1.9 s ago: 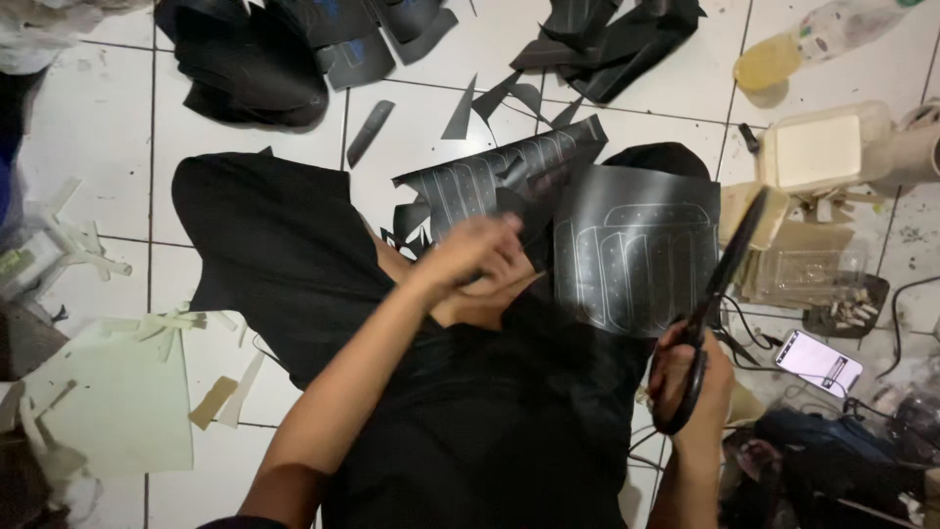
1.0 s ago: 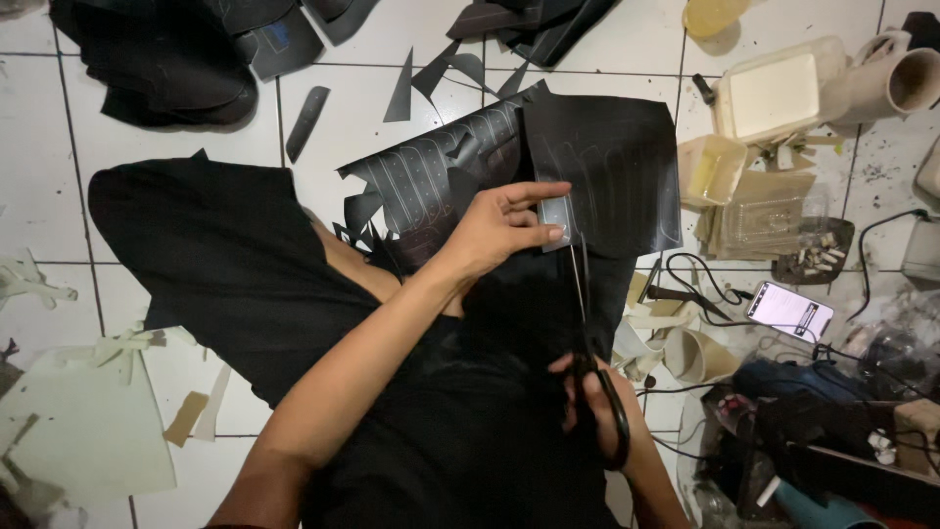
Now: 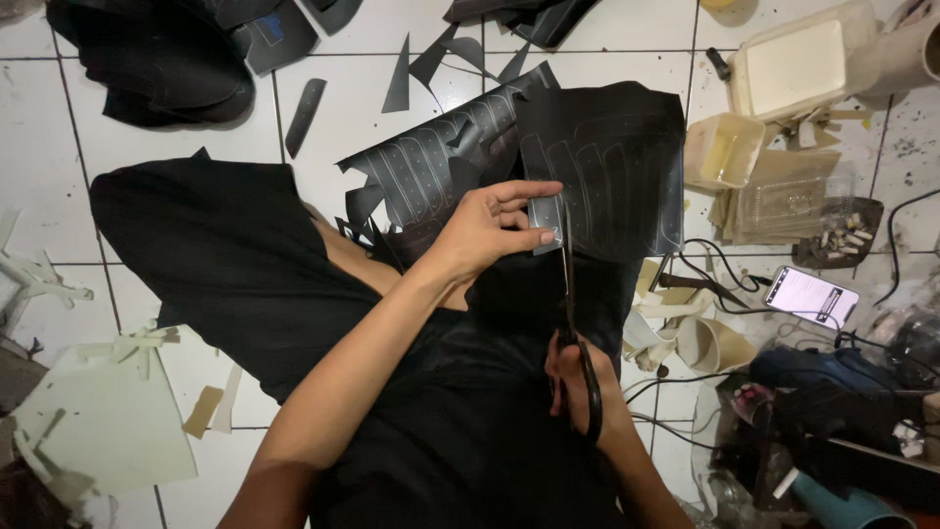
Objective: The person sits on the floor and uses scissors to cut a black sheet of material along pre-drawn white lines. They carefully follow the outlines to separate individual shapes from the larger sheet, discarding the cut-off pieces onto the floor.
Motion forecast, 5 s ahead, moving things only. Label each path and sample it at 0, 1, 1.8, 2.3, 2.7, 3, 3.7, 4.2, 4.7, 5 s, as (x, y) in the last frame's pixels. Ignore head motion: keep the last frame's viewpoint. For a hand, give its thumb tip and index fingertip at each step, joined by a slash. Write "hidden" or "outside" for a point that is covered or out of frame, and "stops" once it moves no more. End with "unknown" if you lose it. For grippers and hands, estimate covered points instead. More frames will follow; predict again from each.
black scissors: (571, 317) (559, 309) (556, 303) (555, 303) (552, 303) (548, 302) (547, 304) (543, 288) (543, 272) (537, 297)
small black sheet with white outlines: (604, 173) (599, 180) (597, 193) (596, 201) (592, 207) (591, 215) (589, 221) (590, 227) (590, 226) (598, 234)
narrow black outlined strip: hidden hidden hidden hidden hidden hidden hidden (522, 242) (521, 240) (438, 178)
left hand: (554, 239)/(559, 191) (544, 239)/(545, 187) (538, 234)/(529, 180) (538, 231)/(528, 174) (533, 236)/(523, 183) (530, 224)/(517, 167) (524, 222)/(509, 165) (527, 230)/(512, 172) (527, 234)/(510, 172) (445, 174)/(450, 149)
right hand: (570, 351)/(551, 380) (558, 336)/(543, 360) (550, 322)/(543, 378) (555, 318)/(543, 374) (548, 317)/(543, 377) (551, 317)/(538, 369) (537, 318)/(538, 374) (530, 302)/(533, 361) (526, 279)/(521, 341) (549, 325)/(523, 352)

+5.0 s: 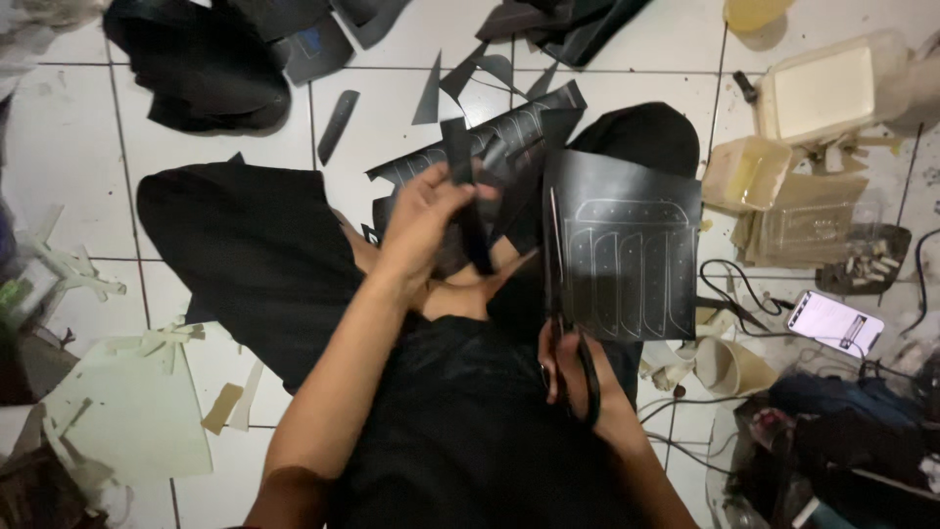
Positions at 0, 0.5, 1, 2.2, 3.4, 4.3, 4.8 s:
black scissors: (560, 312) (541, 347) (532, 334) (522, 319) (520, 325) (523, 341) (518, 348)
narrow black outlined strip: (466, 191) (468, 248) (403, 201) (435, 229) (421, 199) (456, 175) (471, 200)
left hand: (474, 188)/(478, 164) (459, 241)/(458, 189) (460, 233)/(458, 197) (492, 249)/(471, 213) (486, 250)/(466, 195) (479, 251)/(471, 179) (482, 266)/(476, 183)
right hand: (572, 340)/(542, 366) (562, 424)/(548, 407) (567, 415)/(515, 397) (534, 405)/(506, 361) (520, 408)/(501, 370) (524, 427)/(518, 397) (519, 443)/(503, 397)

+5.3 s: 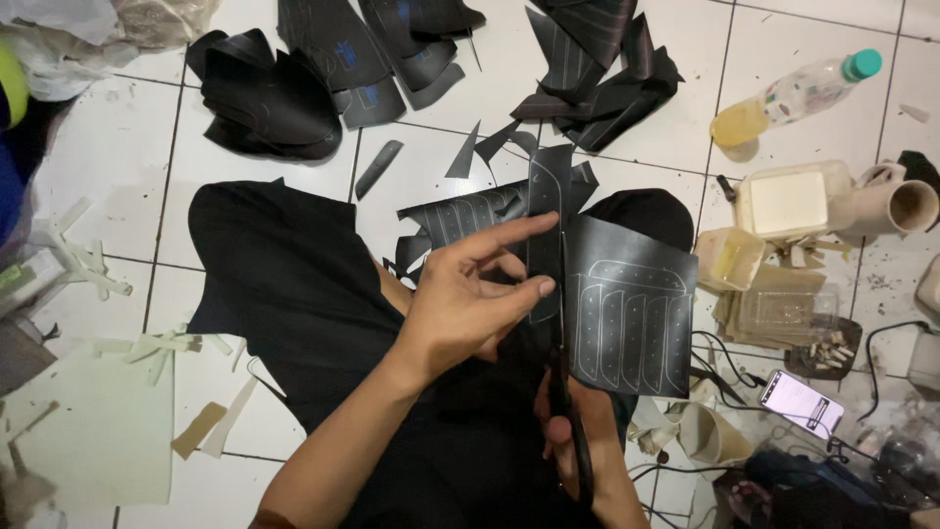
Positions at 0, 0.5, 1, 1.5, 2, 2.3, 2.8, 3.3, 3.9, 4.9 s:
black scissors: (561, 364) (566, 360) (564, 359) (574, 364) (574, 363) (570, 361) (568, 367) (574, 363) (589, 366) (599, 378)
narrow black outlined strip: (546, 238) (556, 263) (555, 284) (564, 296) (555, 308) (544, 299) (533, 294) (440, 254) (380, 169) (380, 157)
left hand: (549, 286)/(551, 218) (557, 286)/(557, 218) (555, 269)/(552, 197) (569, 298)/(569, 229) (573, 277)/(572, 288) (562, 267)/(555, 286) (556, 266)/(545, 287) (446, 219)/(448, 217) (357, 206)/(373, 191) (380, 166)/(368, 159)
right hand: (567, 434)/(546, 421) (576, 434)/(538, 406) (538, 380)/(544, 411) (573, 422)/(553, 419) (588, 427)/(544, 424) (583, 430)/(544, 424) (588, 441)/(553, 429) (573, 389)/(557, 423) (585, 378)/(563, 414) (597, 378)/(581, 431)

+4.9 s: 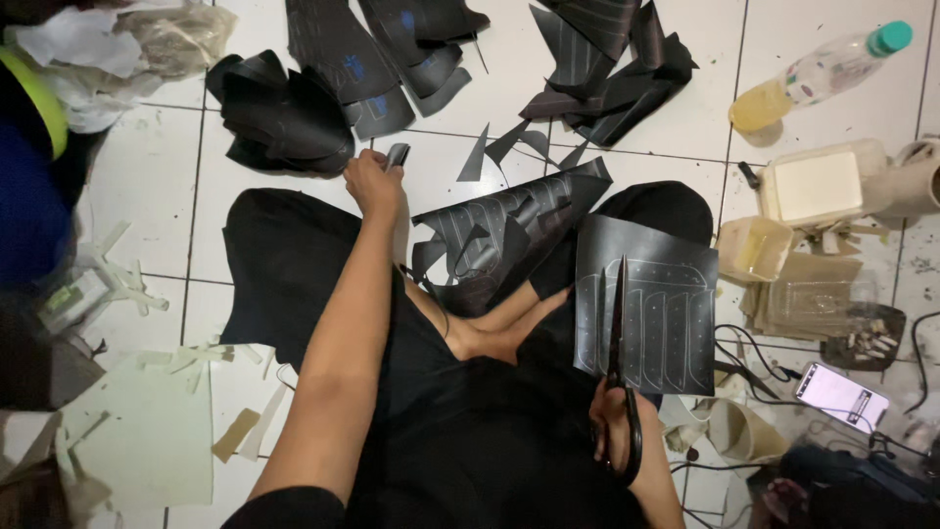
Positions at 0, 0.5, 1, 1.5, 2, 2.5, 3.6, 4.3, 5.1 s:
black scissors: (617, 375) (706, 384) (700, 387) (655, 344) (658, 340) (655, 340) (659, 344) (651, 422) (635, 413)
small black sheet with white outlines: (646, 304) (646, 304) (646, 304) (646, 304) (646, 304) (646, 304) (646, 304) (666, 245) (671, 236)
large jagged black patterned sheet: (507, 231) (507, 231) (507, 231) (511, 224) (529, 184) (571, 117) (581, 160) stops
left hand: (395, 170)/(383, 163) (432, 165)/(415, 149) (598, 316)/(607, 309) (507, 296)/(496, 264) (471, 228)/(475, 197) (560, 222)/(560, 174) (628, 268)/(633, 244) (617, 294)/(625, 252) (629, 284)/(632, 241)
right hand: (614, 375)/(601, 428) (684, 393)/(702, 393) (674, 395)/(688, 394) (634, 352)/(650, 357) (632, 350)/(652, 357) (633, 352)/(651, 357) (638, 357)/(655, 355) (632, 438)/(633, 439) (641, 443)/(610, 447)

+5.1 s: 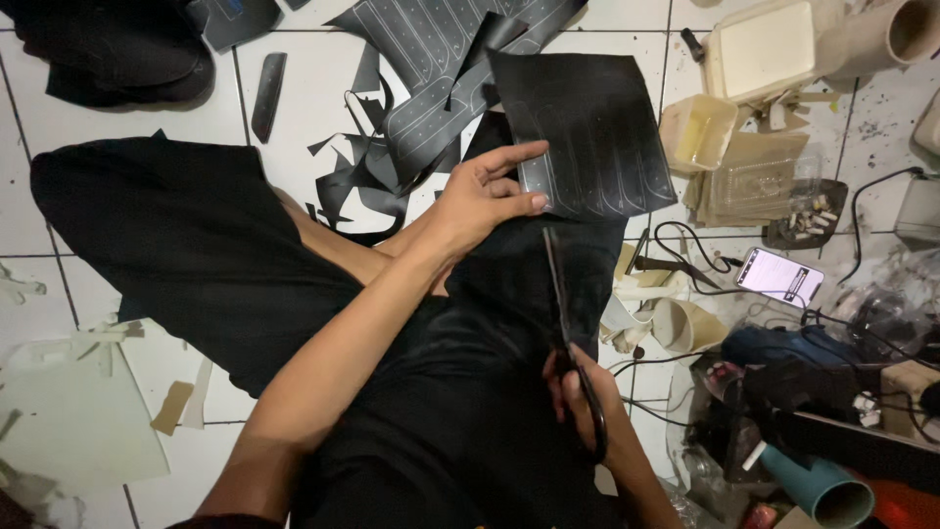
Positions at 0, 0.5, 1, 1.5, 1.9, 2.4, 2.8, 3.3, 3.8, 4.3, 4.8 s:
black scissors: (566, 341) (564, 312) (566, 313) (566, 312) (565, 312) (564, 312) (564, 312) (562, 312) stops
small black sheet with white outlines: (585, 137) (588, 151) (589, 152) (591, 155) (591, 154) (592, 154) (591, 155) (588, 155) (588, 161) (585, 168) (583, 171)
left hand: (545, 201)/(547, 148) (547, 224)/(548, 171) (547, 227)/(549, 172) (549, 229)/(551, 174) (549, 228)/(551, 175) (549, 230)/(550, 175) (548, 231)/(551, 177) (545, 233)/(548, 180) (545, 240)/(548, 189) (539, 233)/(534, 180) (540, 223)/(535, 170)
right hand: (569, 374)/(544, 376) (567, 353)/(549, 365) (567, 360)/(551, 367) (570, 356)/(547, 362) (567, 356)/(548, 367) (565, 354)/(551, 366) (561, 351)/(550, 369) (559, 349)/(548, 368) (559, 345)/(548, 369) (559, 332)/(539, 363) (558, 333)/(542, 367)

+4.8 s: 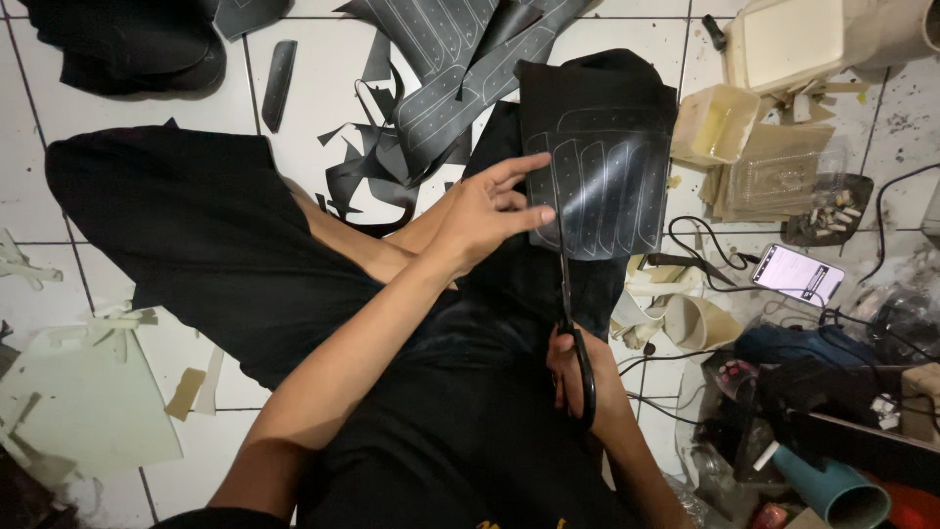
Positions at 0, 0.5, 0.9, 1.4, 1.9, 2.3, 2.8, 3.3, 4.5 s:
black scissors: (566, 306) (567, 300) (565, 297) (563, 297) (562, 293) (560, 290) (558, 291) (556, 295) (561, 234)
small black sheet with white outlines: (596, 165) (599, 174) (597, 180) (595, 185) (593, 194) (594, 200) (591, 204) (587, 206) (594, 223)
left hand: (552, 217)/(547, 162) (554, 226)/(549, 168) (553, 223)/(547, 164) (549, 208)/(543, 156) (549, 221)/(545, 163) (551, 215)/(541, 153) (550, 217)/(543, 155) (543, 206)/(538, 147) (540, 243)/(537, 176)
right hand: (568, 329)/(551, 364) (561, 325)/(550, 360) (570, 322)/(543, 358) (561, 324)/(542, 362) (565, 314)/(541, 352) (567, 311)/(537, 346) (557, 316)/(544, 345) (555, 317)/(540, 355) (545, 234)/(507, 257)

